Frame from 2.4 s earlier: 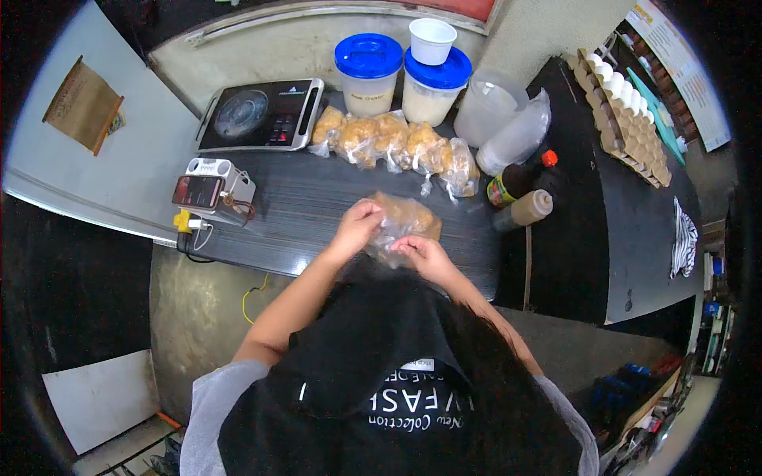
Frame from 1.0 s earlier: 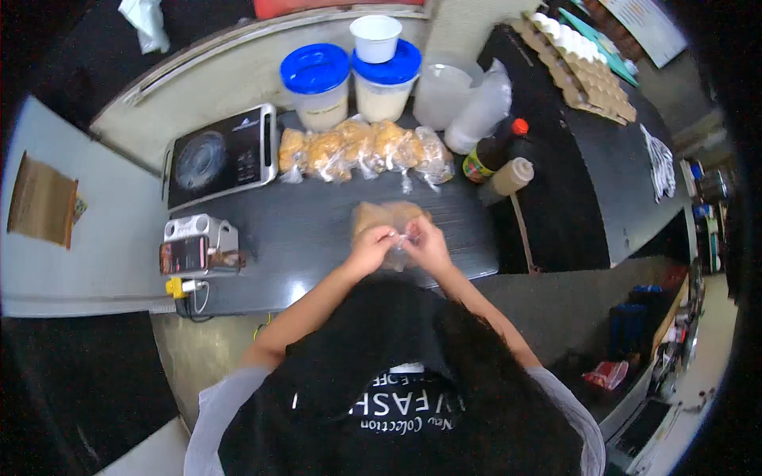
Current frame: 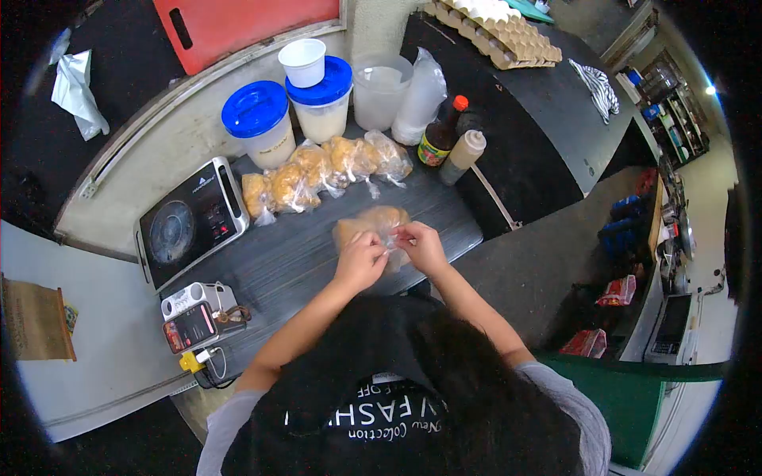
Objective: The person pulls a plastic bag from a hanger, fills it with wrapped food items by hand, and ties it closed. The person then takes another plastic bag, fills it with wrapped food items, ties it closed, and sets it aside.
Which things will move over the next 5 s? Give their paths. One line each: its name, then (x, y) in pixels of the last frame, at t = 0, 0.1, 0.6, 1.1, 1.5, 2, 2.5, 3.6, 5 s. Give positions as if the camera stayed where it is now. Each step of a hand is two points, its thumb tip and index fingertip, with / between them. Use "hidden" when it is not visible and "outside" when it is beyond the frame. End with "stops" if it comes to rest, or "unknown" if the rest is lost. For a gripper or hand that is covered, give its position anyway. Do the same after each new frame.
filled clear plastic bag of wrapped food: (373, 234) (373, 234) (378, 234) (377, 239) (372, 240) (421, 199) (598, 110) (566, 88) (566, 88)
left hand: (386, 255)/(382, 255) (387, 255)/(383, 255) (393, 251)/(390, 251) (366, 268)/(363, 268) (338, 281)/(335, 280) (313, 279)/(313, 277) (372, 244)/(372, 242) (682, 306)/(695, 274) (110, 126)/(106, 138)
right hand: (398, 242)/(396, 232) (399, 242)/(396, 234) (407, 249)/(406, 242) (409, 237)/(410, 231) (389, 253)/(385, 241) (449, 176)/(451, 175) (615, 78)/(609, 81) (621, 106)/(614, 97) (608, 192)/(607, 181)

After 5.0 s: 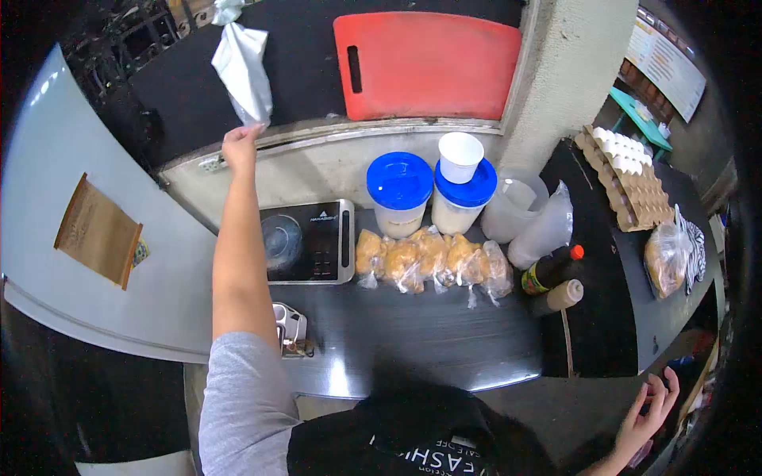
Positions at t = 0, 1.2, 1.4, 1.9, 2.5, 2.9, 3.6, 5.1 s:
clear plastic bag: (243, 74) (461, 367) (443, 373) (462, 362) (462, 357) (457, 351) (469, 359) (450, 344)
left hand: (257, 126)/(249, 134) (452, 365)/(454, 358) (394, 360)/(392, 351) (487, 374)/(468, 360) (445, 351)/(443, 343) (382, 351)/(387, 343) (445, 356)/(447, 341) (429, 374)/(421, 350)
right hand: (651, 388)/(655, 379) (470, 365)/(464, 349) (490, 373)/(485, 365) (476, 337)/(475, 329) (469, 352)/(466, 347) (514, 304)/(503, 311) (491, 331)/(494, 318) (486, 281)/(501, 260)

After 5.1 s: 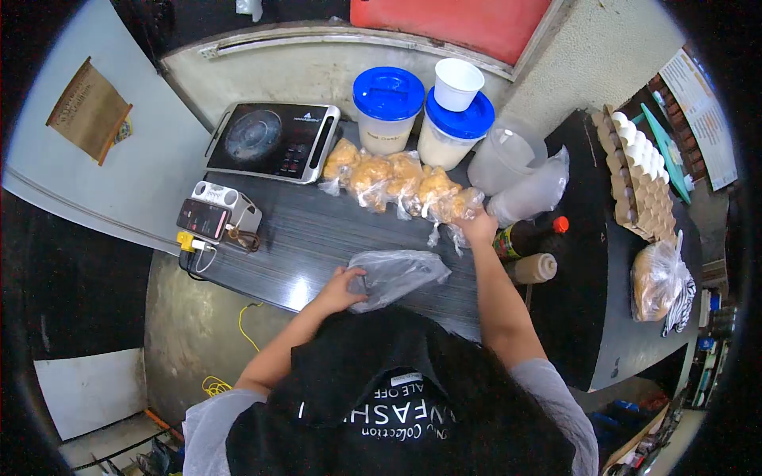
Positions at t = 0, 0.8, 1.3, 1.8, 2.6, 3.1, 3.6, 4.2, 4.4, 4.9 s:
clear plastic bag: (396, 276) (392, 267) (393, 271) (395, 269) (414, 263) (410, 267) (411, 278) (405, 280) stops
wrapped golden food item: (466, 205) (463, 209) (450, 208) (460, 223) (409, 281) (425, 258) (415, 277) stops
wrapped golden food item: (462, 227) (462, 227) (462, 227) (462, 227) (462, 227) (462, 227) (465, 221) (462, 237) (464, 255) (468, 271)
left hand: (365, 301)/(364, 273) (362, 295)/(360, 268) (361, 298)/(358, 272) (364, 298)/(363, 268) (383, 288)/(377, 249) (375, 293)/(381, 253) (379, 299)/(390, 263) (214, 230)/(207, 220) (189, 222)/(179, 213) (199, 214)/(185, 202)
right hand: (455, 224)/(478, 209) (453, 220)/(476, 207) (464, 206)/(461, 197) (458, 230)/(462, 204) (422, 282)/(418, 266) (423, 263)/(430, 250) (460, 246)/(469, 237) (466, 262)/(471, 252) (477, 282)/(483, 270) (479, 295)/(482, 290)

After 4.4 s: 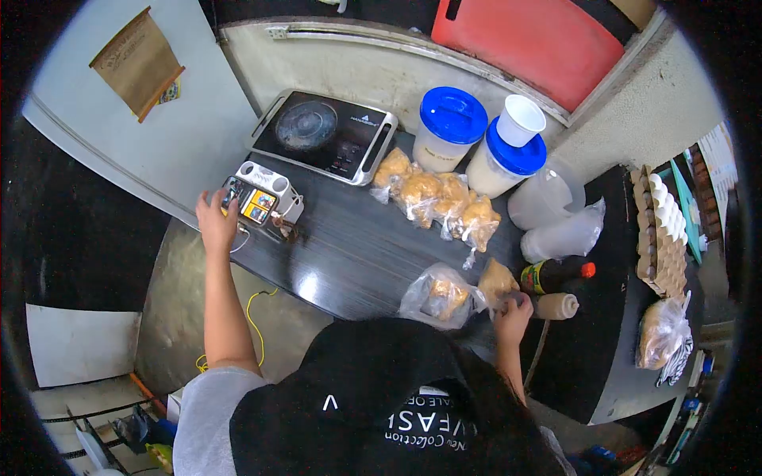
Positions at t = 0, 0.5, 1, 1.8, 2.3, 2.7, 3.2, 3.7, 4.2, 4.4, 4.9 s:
wrapped golden food item: (498, 283) (493, 298) (495, 291) (496, 291) (508, 303) (466, 314) hidden hidden hidden hidden hidden
left hand: (232, 201)/(223, 190) (244, 194)/(229, 179) (244, 194)/(229, 179) (243, 196)/(230, 179) (360, 270)/(359, 238) (417, 295)/(415, 286) (424, 303)/(438, 296) (412, 306)/(419, 296) (405, 308)/(408, 289) (402, 309)/(404, 290) (407, 310)/(409, 282)
right hand: (504, 310)/(511, 300) (501, 322)/(503, 318) (504, 306)/(500, 304) (508, 306)/(510, 301) (519, 328)/(523, 318) (475, 321)/(476, 312) (426, 297)/(431, 287) (478, 238)/(489, 214) (486, 233)/(498, 212) (492, 235)/(506, 220) (498, 218)/(497, 219)

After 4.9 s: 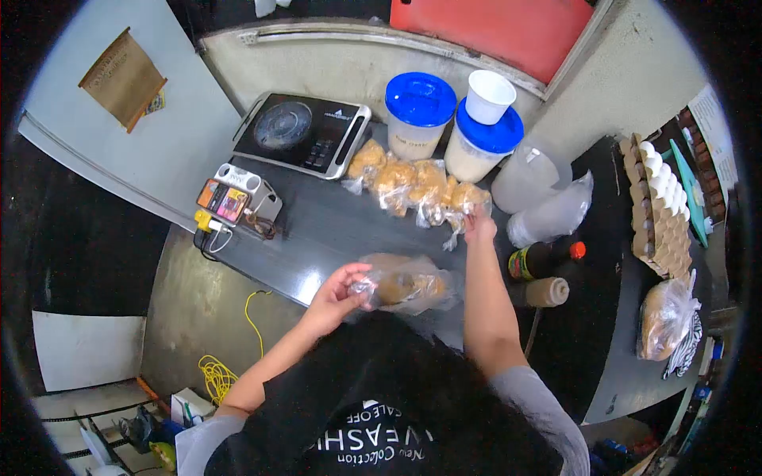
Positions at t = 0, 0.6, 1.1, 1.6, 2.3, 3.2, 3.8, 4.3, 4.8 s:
clear plastic bag: (405, 284) (405, 280) (414, 288) (389, 288) (373, 287) (394, 288) (403, 286) (399, 286) (377, 281)
wrapped golden food item: (469, 201) (435, 300) hidden hidden hidden hidden hidden hidden hidden
wrapped golden food item: (395, 184) (395, 184) (395, 184) (395, 184) (399, 184) (424, 248) (409, 300) (407, 296) hidden
left hand: (366, 296)/(368, 268) (389, 299)/(381, 250) (386, 322)/(386, 271) (362, 328)/(370, 283) (347, 318)/(361, 278) (351, 305)/(365, 271) (367, 309)/(369, 256) (356, 311)/(355, 260) (343, 315)/(357, 274)
right hand: (478, 202)/(478, 204) (468, 306)/(464, 292) (378, 295)/(377, 284) (399, 205)/(402, 202) (402, 191)/(407, 190) (435, 257)/(433, 247) (426, 308)/(416, 294) (419, 312)/(426, 294) (369, 198)/(377, 191)

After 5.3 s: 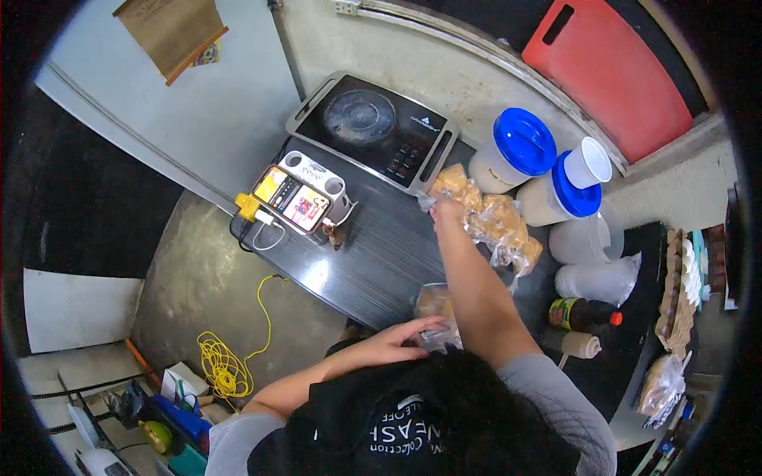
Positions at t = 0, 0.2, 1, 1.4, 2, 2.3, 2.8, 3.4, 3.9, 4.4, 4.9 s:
clear plastic bag: (436, 314) (434, 313) (500, 345) (504, 349) (511, 354) (496, 338) (490, 334) (489, 334) (496, 338) (516, 350) (501, 335)
wrapped golden food item: (448, 183) (447, 185) (532, 327) (517, 380) (511, 335) (505, 332) (487, 342) (489, 339) (496, 342) (496, 322) (504, 343)
left hand: (423, 356)/(445, 317) (425, 353)/(450, 319) (459, 345)/(460, 293) (479, 351)/(470, 295) (482, 371)/(475, 309) (483, 371)/(477, 311) (482, 372)/(479, 317) (482, 363)/(487, 317) (484, 357)/(492, 317) (485, 358)/(493, 316) (484, 363)/(494, 322)
right hand: (434, 191)/(438, 195) (436, 198)/(439, 200) (545, 338)/(547, 334) (531, 379)/(529, 376) (530, 331)/(529, 325) (494, 344)/(497, 336) (492, 353)/(493, 347) (485, 352)/(480, 349) (496, 355)/(492, 350) (493, 339)/(492, 332) (499, 339)/(519, 326)

